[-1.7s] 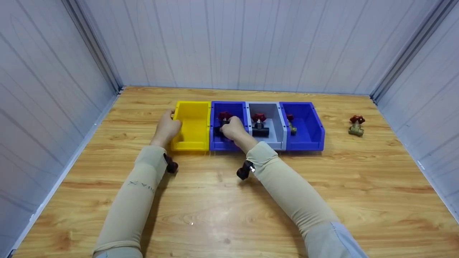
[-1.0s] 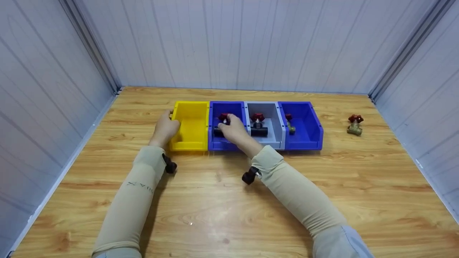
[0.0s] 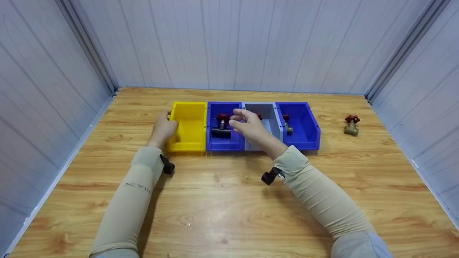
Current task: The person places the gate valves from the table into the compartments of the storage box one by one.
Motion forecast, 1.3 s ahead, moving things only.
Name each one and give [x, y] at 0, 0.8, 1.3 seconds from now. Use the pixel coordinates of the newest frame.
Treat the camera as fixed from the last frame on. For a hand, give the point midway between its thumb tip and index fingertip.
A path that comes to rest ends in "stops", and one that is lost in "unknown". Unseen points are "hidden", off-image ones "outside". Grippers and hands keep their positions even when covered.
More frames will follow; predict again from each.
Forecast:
right hand: [229, 115] [246, 113] [259, 111]

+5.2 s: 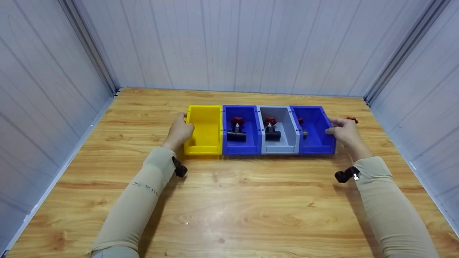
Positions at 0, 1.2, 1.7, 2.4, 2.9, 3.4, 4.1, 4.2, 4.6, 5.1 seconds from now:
right hand: [324, 123] [344, 113] [346, 118] [344, 125] [343, 124] [346, 124] [351, 123] [351, 122] [349, 122] [348, 117]

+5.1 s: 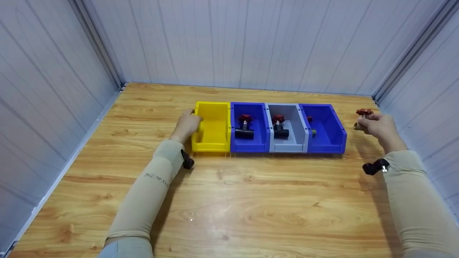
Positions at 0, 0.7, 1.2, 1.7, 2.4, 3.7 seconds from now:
brass gate valve with red handwheel: [363, 120] [357, 113] [349, 110] [337, 110] [319, 108] hidden
right hand: [358, 116] [350, 110] [342, 106] [330, 107] [313, 106] unknown

